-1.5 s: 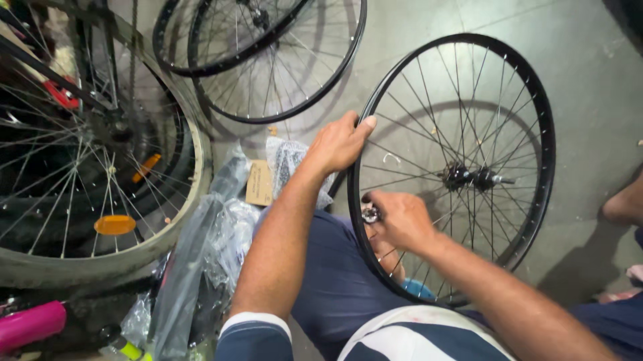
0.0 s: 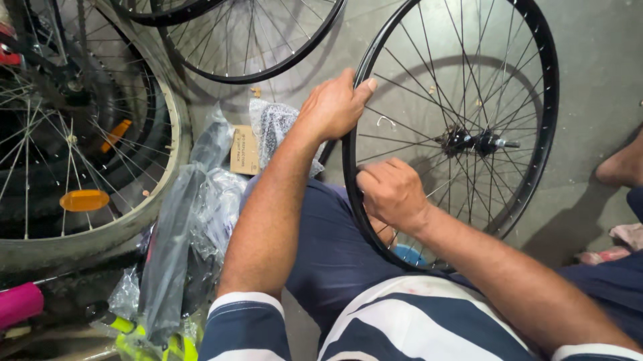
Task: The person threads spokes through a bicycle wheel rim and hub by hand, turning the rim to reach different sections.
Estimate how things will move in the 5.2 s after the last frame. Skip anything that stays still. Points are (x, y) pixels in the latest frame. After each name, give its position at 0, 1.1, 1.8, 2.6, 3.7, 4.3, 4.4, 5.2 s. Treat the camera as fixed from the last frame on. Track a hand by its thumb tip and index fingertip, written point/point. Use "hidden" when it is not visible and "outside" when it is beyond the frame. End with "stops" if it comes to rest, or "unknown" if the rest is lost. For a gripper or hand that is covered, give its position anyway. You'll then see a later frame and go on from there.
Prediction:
left hand: (371, 82)/(349, 89) (373, 84)/(350, 88) (374, 84)/(350, 91) (371, 82)/(348, 90) (367, 94)/(343, 101) (369, 90)/(344, 86) (366, 80)/(344, 93) (369, 77)/(347, 92)
right hand: (364, 188)/(367, 183) (372, 199)/(379, 175) (373, 205)/(372, 185) (370, 201)/(372, 187) (366, 173)/(363, 170) (356, 193)/(357, 184) (364, 200)/(364, 181) (367, 196)/(365, 180)

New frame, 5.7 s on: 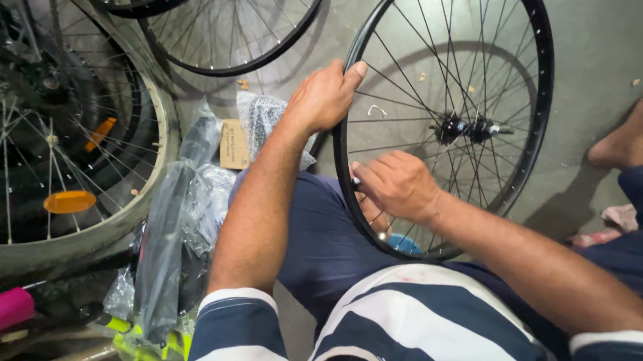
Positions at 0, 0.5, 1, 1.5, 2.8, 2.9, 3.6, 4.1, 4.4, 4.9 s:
round silver spoke wrench: (356, 180) (358, 178) (357, 178) (355, 185) (361, 192) (374, 192) (352, 166) stops
left hand: (361, 64)/(340, 83) (362, 67)/(338, 83) (364, 70)/(339, 86) (363, 76)/(340, 87) (367, 70)/(351, 54) (364, 79)/(348, 53) (359, 81)/(337, 86) stops
right hand: (359, 185)/(353, 166) (359, 199)/(351, 181) (361, 194)/(364, 180) (355, 182)/(360, 179) (365, 199)/(366, 188) (377, 198)/(374, 188) (358, 174)/(355, 166) (360, 173)/(360, 152) (359, 175)/(368, 158) (358, 171)/(359, 160)

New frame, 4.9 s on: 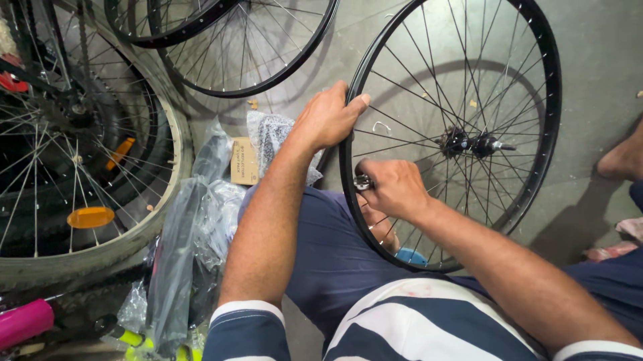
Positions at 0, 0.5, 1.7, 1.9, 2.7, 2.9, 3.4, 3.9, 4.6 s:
round silver spoke wrench: (362, 182) (361, 180) (359, 189) (354, 187) (360, 185) (363, 199) (382, 194) (355, 192) (357, 197)
left hand: (366, 98)/(342, 103) (365, 93)/(342, 102) (359, 93)/(341, 108) (358, 92)/(340, 109) (362, 89)/(342, 105) (364, 86)/(343, 103) (355, 84)/(345, 70) (357, 91)/(344, 77) (355, 94)/(341, 87)
right hand: (364, 185)/(365, 174) (363, 197)/(365, 181) (360, 193)/(349, 177) (359, 193)/(362, 184) (364, 183)/(366, 178) (366, 206)/(366, 196) (389, 206)/(390, 195) (359, 187)/(358, 184) (361, 210)/(354, 190)

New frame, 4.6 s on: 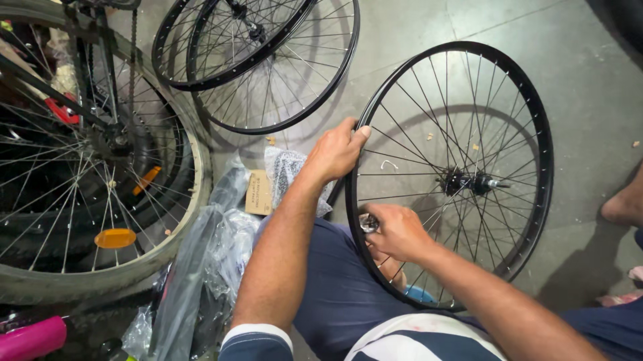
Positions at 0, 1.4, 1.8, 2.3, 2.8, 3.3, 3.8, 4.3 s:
right hand: (372, 235)/(366, 216) (368, 227)/(371, 210) (368, 224)/(375, 205) (373, 221)/(374, 213) (370, 227)/(368, 210) (371, 235)/(370, 216) (369, 230)/(367, 213) (374, 233)/(371, 213)

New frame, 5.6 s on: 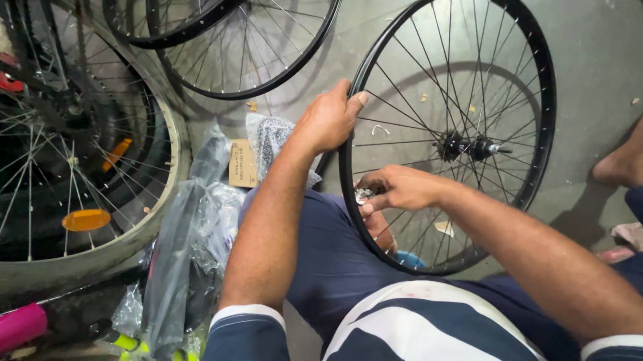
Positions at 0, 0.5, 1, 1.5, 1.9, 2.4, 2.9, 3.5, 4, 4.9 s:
black spoked bicycle wheel: (457, 145) (455, 149) (441, 170) (498, 147) (533, 106) (520, 99) (496, 109) (507, 110) (528, 83) (525, 102)
round silver spoke wrench: (363, 195) (359, 198) (379, 190) (407, 180) (439, 169) (424, 131) (406, 164) (460, 141) (500, 124) hidden
left hand: (365, 95)/(347, 94) (362, 97)/(347, 93) (412, 90)/(426, 70) (470, 155)/(471, 74) (419, 145)/(392, 73) (387, 178)/(342, 118) (391, 193)/(346, 136) (459, 162)/(418, 52) (525, 179)/(507, 62) (501, 206)/(463, 83)
right hand: (366, 213)/(359, 193) (368, 218)/(366, 200) (419, 223)/(422, 205) (450, 205)/(447, 175) (442, 190)/(447, 169) (422, 153)/(429, 132) (418, 179)/(404, 163) (435, 159)/(431, 148) (510, 137)/(507, 118) (521, 130)/(497, 86)

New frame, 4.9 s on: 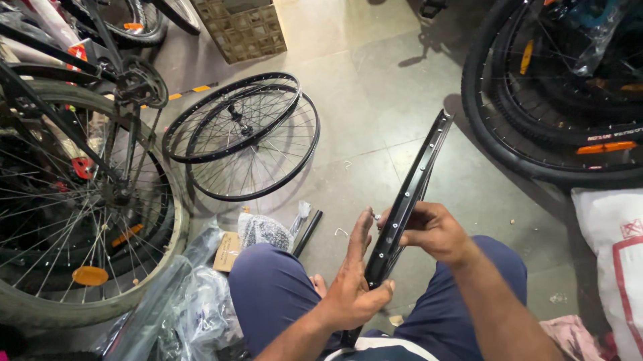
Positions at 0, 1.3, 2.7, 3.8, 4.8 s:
round silver spoke wrench: hidden hidden (414, 234) hidden (418, 220)
left hand: (388, 285)/(362, 211) (397, 220)/(419, 234) (389, 283)/(383, 209) (386, 298)/(363, 219) (384, 299)/(360, 220)
right hand: (399, 241)/(386, 217) (398, 246)/(392, 217) (418, 230)/(430, 204) (388, 213)/(392, 207) (392, 225)/(398, 211)

